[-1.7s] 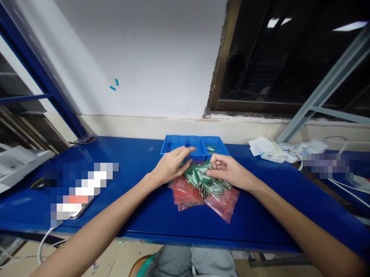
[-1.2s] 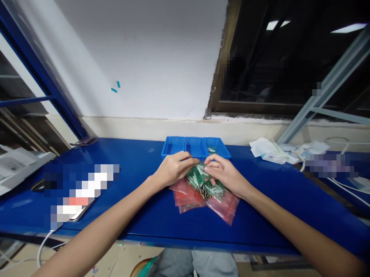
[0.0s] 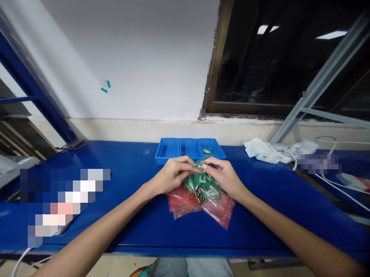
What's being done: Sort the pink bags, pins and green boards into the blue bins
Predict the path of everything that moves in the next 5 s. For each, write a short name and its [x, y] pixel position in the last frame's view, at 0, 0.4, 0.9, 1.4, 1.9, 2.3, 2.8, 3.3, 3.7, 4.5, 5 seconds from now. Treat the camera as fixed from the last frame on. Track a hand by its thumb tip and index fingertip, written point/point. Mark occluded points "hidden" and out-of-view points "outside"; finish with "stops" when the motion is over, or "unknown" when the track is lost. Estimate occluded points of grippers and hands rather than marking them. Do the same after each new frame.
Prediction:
green circuit board: [199, 168] [212, 150] [210, 153] stops
small metal pin: hidden hidden hidden hidden hidden hidden [194, 192] [199, 181] [198, 176] [191, 165] [191, 167]
left hand: [191, 170]/[202, 171] [206, 148]/[207, 142] [204, 147]/[206, 144] [179, 161]/[184, 161] [178, 163]/[183, 162] [179, 165]/[184, 164] [179, 166]/[183, 165] [177, 164]/[182, 162] [177, 163]/[183, 159] [179, 164]/[185, 159] [187, 171]/[188, 167]
right hand: [202, 165]/[201, 167] [217, 149]/[219, 142] [218, 153]/[215, 154] [198, 182]/[198, 187] [197, 196]/[195, 197] [196, 196]/[195, 200] [194, 190]/[193, 191] [199, 178]/[200, 178] [198, 176]/[200, 175] [196, 166]/[196, 166] [195, 166]/[194, 167]

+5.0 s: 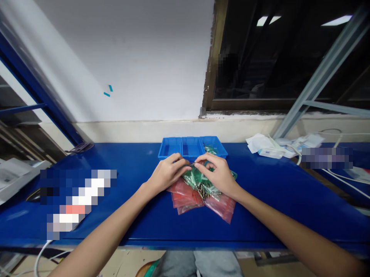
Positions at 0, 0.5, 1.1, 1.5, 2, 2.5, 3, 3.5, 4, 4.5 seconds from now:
small metal pin: [193, 164] [192, 165] [193, 164] [193, 165] [194, 165] [193, 166] [193, 160] [192, 155] [190, 151] [190, 151]
left hand: [189, 168]/[190, 165] [187, 165]/[188, 166] [188, 167]/[192, 163] [189, 167]/[190, 165] [188, 167]/[192, 163] [186, 163]/[193, 155] [189, 164]/[190, 159] [180, 158]/[184, 154] [184, 167]/[186, 166] [186, 168]/[186, 168]
right hand: [197, 163]/[196, 165] [196, 166]/[196, 169] [197, 166]/[197, 172] [196, 166]/[197, 173] [196, 166]/[196, 174] [195, 167]/[195, 173] [199, 160]/[196, 163] [199, 153]/[193, 148] [197, 169]/[194, 167] [200, 164]/[194, 165]

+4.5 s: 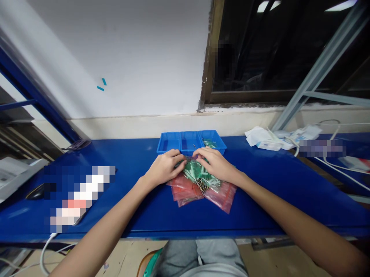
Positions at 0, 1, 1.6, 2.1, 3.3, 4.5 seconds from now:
pink plastic bag: [182, 184] [182, 183] [183, 177] [182, 163] [193, 159] [190, 154]
left hand: [186, 162]/[186, 162] [178, 187]/[182, 177] [183, 171]/[189, 173] [179, 150]/[183, 151] [181, 160]/[189, 151] [183, 157]/[185, 150]
right hand: [199, 158]/[193, 159] [190, 174]/[189, 172] [193, 175]/[189, 173] [193, 171]/[193, 174] [196, 154]/[195, 155] [195, 157]/[191, 155]

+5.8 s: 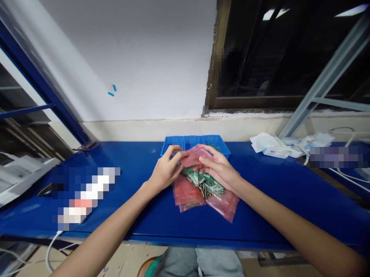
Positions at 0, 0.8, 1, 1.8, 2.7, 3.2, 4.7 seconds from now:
pink plastic bag: [195, 155] [197, 155] [193, 156] [195, 155] [175, 143] [170, 148] [174, 149]
left hand: [182, 161]/[189, 155] [192, 162]/[185, 141] [189, 157]/[181, 140] [185, 159]/[188, 145] [168, 143]/[169, 141] [165, 147]/[168, 146] [185, 155]/[188, 155]
right hand: [200, 158]/[198, 146] [200, 157]/[202, 149] [197, 162]/[199, 151] [202, 154]/[200, 149] [182, 144]/[180, 135] [176, 147]/[175, 147] [212, 155]/[202, 155]

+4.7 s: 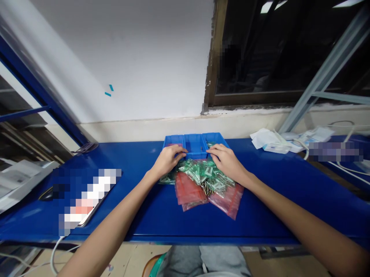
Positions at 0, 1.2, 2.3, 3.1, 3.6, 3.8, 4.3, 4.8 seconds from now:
pink plastic bag: [189, 190] [189, 190] [189, 189] [185, 176] [194, 151] [195, 151] [197, 150] [197, 159]
left hand: [185, 154]/[189, 154] [186, 153]/[189, 153] [187, 197]/[190, 181] [173, 170]/[181, 168] [169, 178]/[173, 168] [169, 181]/[173, 172] [177, 163]/[182, 151] [193, 161]/[198, 152]
right hand: [213, 153]/[203, 153] [208, 150]/[203, 152] [195, 183]/[189, 177] [194, 185]/[190, 174] [200, 158]/[198, 159] [202, 157]/[198, 157] [202, 156]/[200, 151] [204, 156]/[200, 144]

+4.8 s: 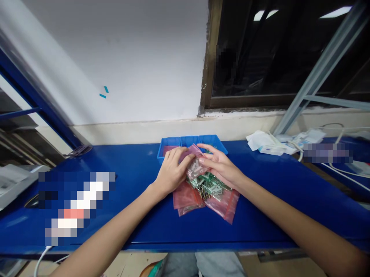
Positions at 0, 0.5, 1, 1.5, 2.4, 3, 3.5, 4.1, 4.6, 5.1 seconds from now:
pink plastic bag: [193, 162] [196, 158] [197, 157] [194, 163] [196, 156] [190, 152] [192, 157] [196, 161] [196, 162] [188, 151]
left hand: [189, 164]/[194, 155] [190, 164]/[190, 151] [183, 161]/[194, 152] [184, 160]/[190, 157] [183, 162]/[195, 151] [186, 159]/[190, 154] [188, 157]/[185, 143] [198, 166]/[202, 165] [203, 175]/[197, 152] [185, 153]/[184, 147]
right hand: [199, 159]/[196, 146] [196, 163]/[194, 159] [200, 157]/[199, 154] [202, 152]/[197, 158] [200, 158]/[202, 163] [201, 165]/[199, 151] [205, 155]/[200, 156] [197, 161]/[205, 145] [202, 154]/[201, 150] [196, 149]/[197, 139]

